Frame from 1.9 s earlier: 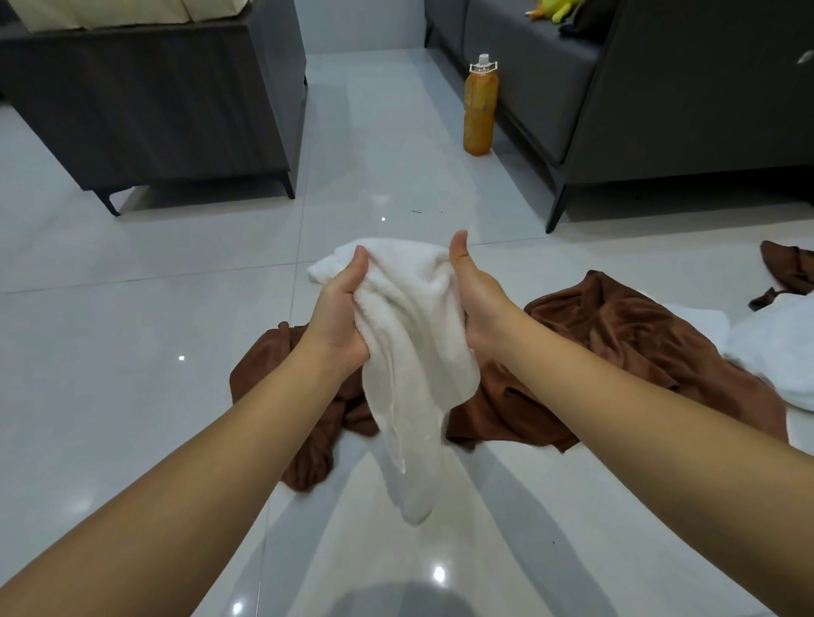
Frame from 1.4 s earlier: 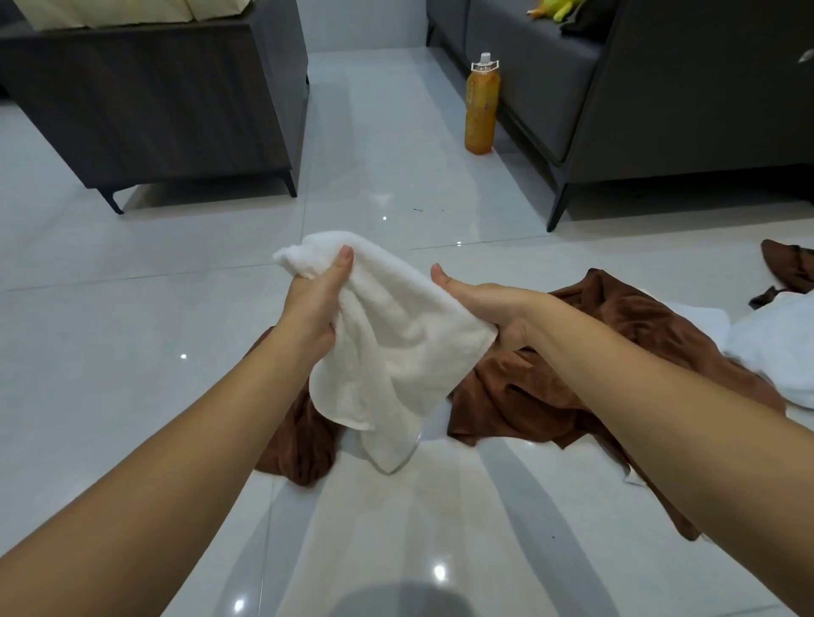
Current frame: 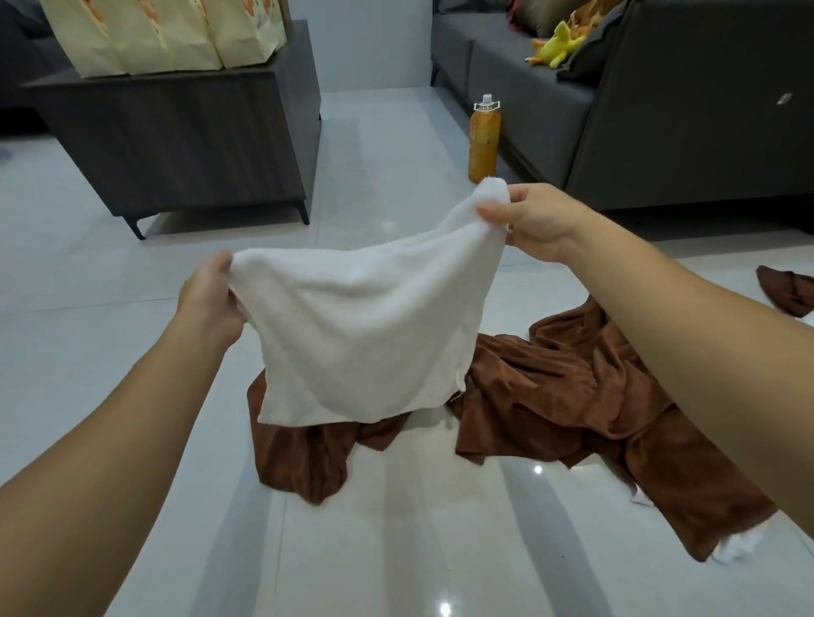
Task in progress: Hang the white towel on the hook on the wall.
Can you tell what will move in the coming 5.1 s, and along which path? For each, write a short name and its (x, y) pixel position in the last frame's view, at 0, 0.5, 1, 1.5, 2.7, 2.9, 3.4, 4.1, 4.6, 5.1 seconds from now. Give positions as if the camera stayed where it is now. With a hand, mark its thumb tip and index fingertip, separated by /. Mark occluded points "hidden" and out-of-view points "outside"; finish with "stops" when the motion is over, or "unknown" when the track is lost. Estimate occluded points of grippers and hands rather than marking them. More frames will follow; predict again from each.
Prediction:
white towel: (369, 324) (402, 290) (387, 306) (405, 305) (381, 292) (383, 295) (381, 300) (297, 58) hidden hidden
left hand: (238, 257)/(246, 261) (250, 250)/(232, 231) (253, 272)/(257, 261) (293, 289)/(298, 293) (232, 215)/(226, 209) (237, 217)/(233, 210) (223, 208)/(230, 209) outside unknown
right hand: (475, 208)/(472, 201) (501, 166)/(511, 185) (502, 187)/(493, 170) (512, 182)/(517, 156) (518, 195)/(523, 190) (515, 198)/(521, 188) (481, 209)/(492, 211) outside unknown

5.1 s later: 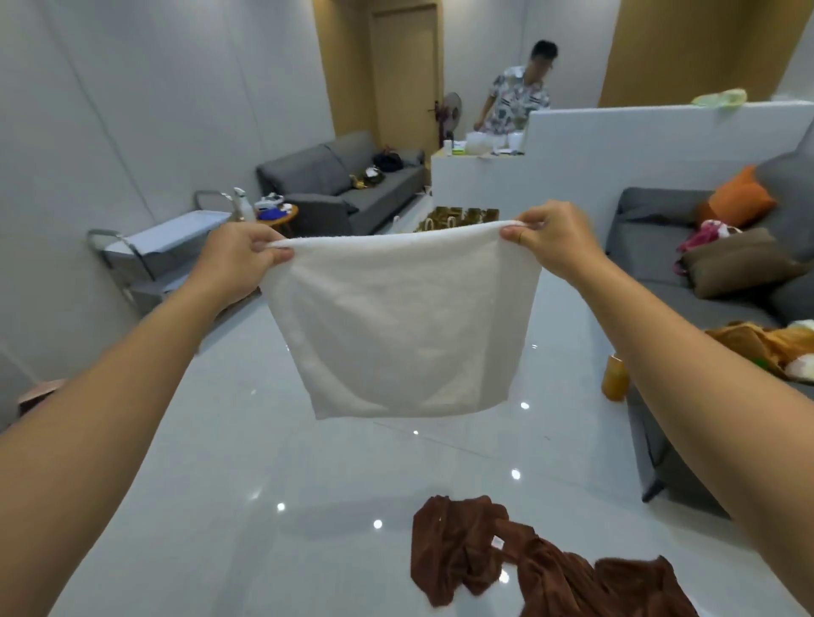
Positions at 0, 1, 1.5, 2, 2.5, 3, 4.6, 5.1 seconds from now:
white towel: (403, 324) outside outside hidden hidden hidden hidden hidden
left hand: (291, 247)/(293, 244) outside unknown
right hand: (503, 223)/(507, 221) outside outside unknown

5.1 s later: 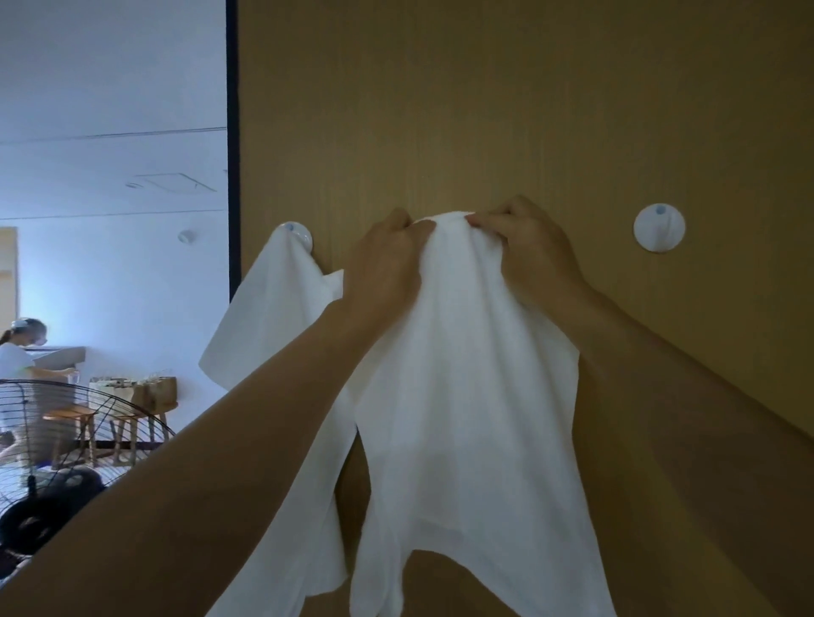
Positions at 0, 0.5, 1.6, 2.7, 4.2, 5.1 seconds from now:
white towel: (468, 394) (477, 431) (476, 450) (512, 466) hidden hidden
left hand: (412, 224)/(407, 240) (446, 256)/(434, 295) (468, 319)/(435, 272) outside/(331, 487) unknown
right hand: (493, 237)/(467, 223) (474, 256)/(487, 276) (503, 296)/(497, 290) (499, 604)/(515, 456) unknown

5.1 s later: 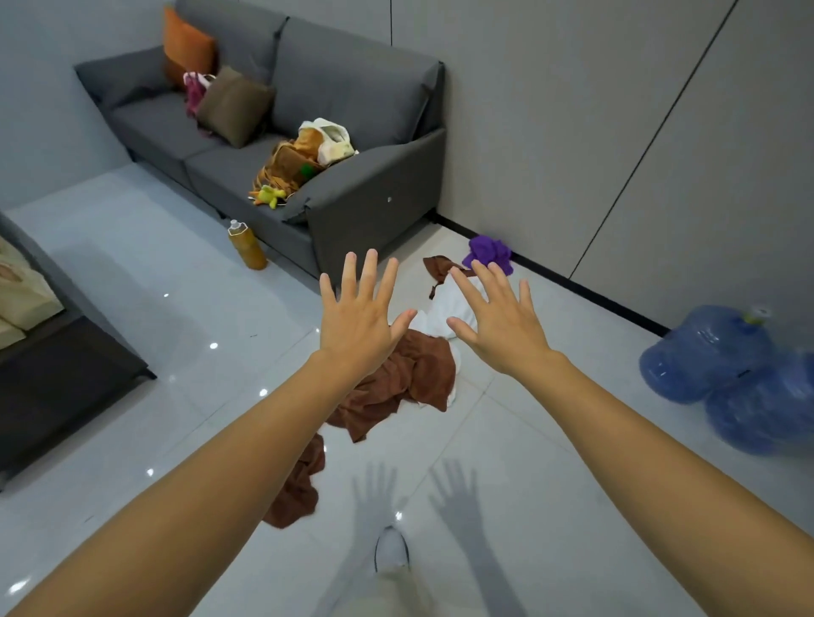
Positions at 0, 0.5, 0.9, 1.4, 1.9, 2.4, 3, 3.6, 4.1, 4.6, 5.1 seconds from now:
white towel: (455, 303) (455, 303) (455, 303) (455, 303) (455, 303) (455, 303) (468, 295) (471, 289) (460, 292) (460, 293) (451, 285)
left hand: (416, 307)/(392, 255) (435, 225)/(412, 199) (461, 223)/(435, 211) (445, 255)/(425, 244) (439, 310)/(425, 299) (439, 333)/(430, 322) (435, 335)/(431, 331) (435, 294)/(437, 296) (445, 284)/(443, 293) (449, 276)/(452, 282) (426, 261)/(442, 258)
right hand: (448, 315)/(458, 264) (455, 229)/(455, 198) (475, 219)/(467, 199) (450, 251)/(445, 245) (443, 305)/(435, 292) (448, 314)/(441, 301) (452, 317)/(443, 305) (447, 307)/(447, 304) (449, 271)/(450, 276) (448, 269)/(447, 272) (447, 278)/(445, 275)

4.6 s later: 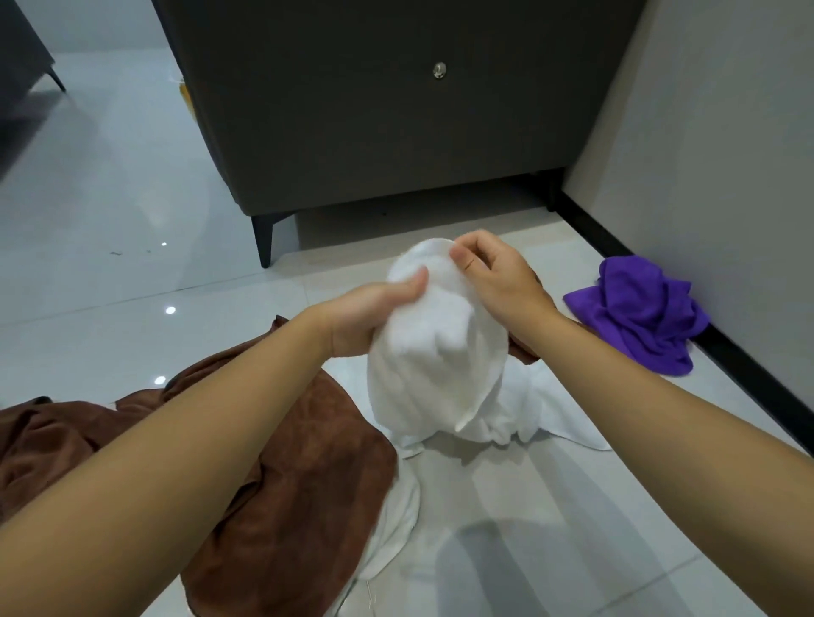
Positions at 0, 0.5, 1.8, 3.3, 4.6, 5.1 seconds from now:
white towel: (439, 350) (405, 297) (411, 302) (417, 322) (427, 218) (402, 206)
left hand: (431, 267)/(447, 301) (348, 160)/(420, 176) (377, 221)/(408, 227) (378, 234)/(369, 231) (295, 169)/(304, 160) (207, 76)/(196, 74)
right hand: (452, 247)/(449, 259) (422, 273)/(427, 265) (465, 243)/(435, 290) (464, 247)/(450, 268) (560, 101)/(560, 92) (546, 107)/(556, 138)

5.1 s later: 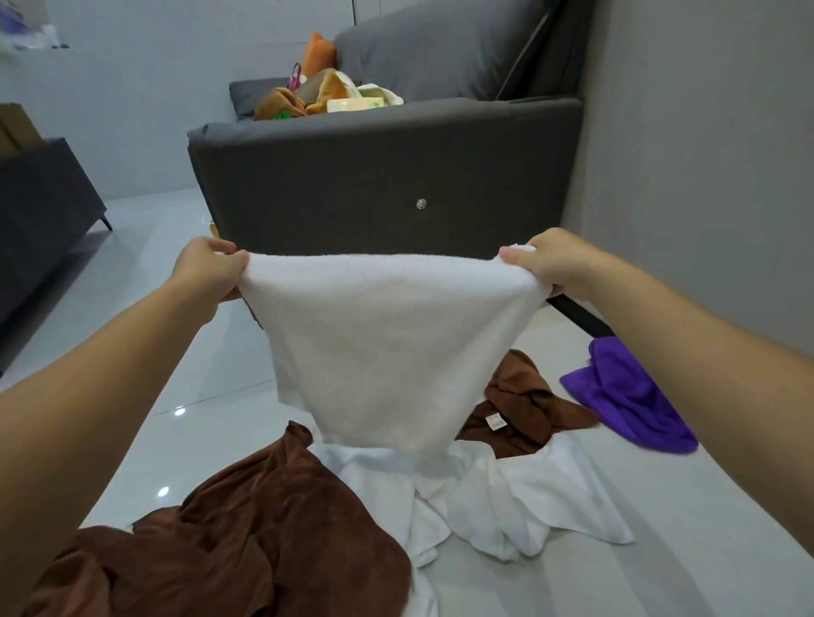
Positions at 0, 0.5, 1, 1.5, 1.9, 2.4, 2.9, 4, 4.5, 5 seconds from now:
white towel: (392, 341) (398, 339) (430, 330) (443, 324) (437, 323) (435, 362) (434, 332) (432, 329) (439, 329) (428, 318)
left hand: (244, 251)/(235, 248) (280, 277)/(289, 262) (312, 246)/(295, 219) (309, 228)/(304, 223) (310, 219)/(303, 222) (307, 280)/(296, 274) (306, 264)/(292, 245) (306, 247)/(294, 229) (311, 263)/(308, 263) (328, 219)/(328, 231)
right hand: (499, 249)/(512, 267) (531, 224)/(521, 224) (569, 220)/(573, 210) (570, 214)/(568, 204) (576, 225)/(570, 211) (552, 283)/(532, 270) (551, 240)/(552, 219) (550, 231)/(559, 236) (550, 252)/(537, 256) (526, 224)/(532, 231)

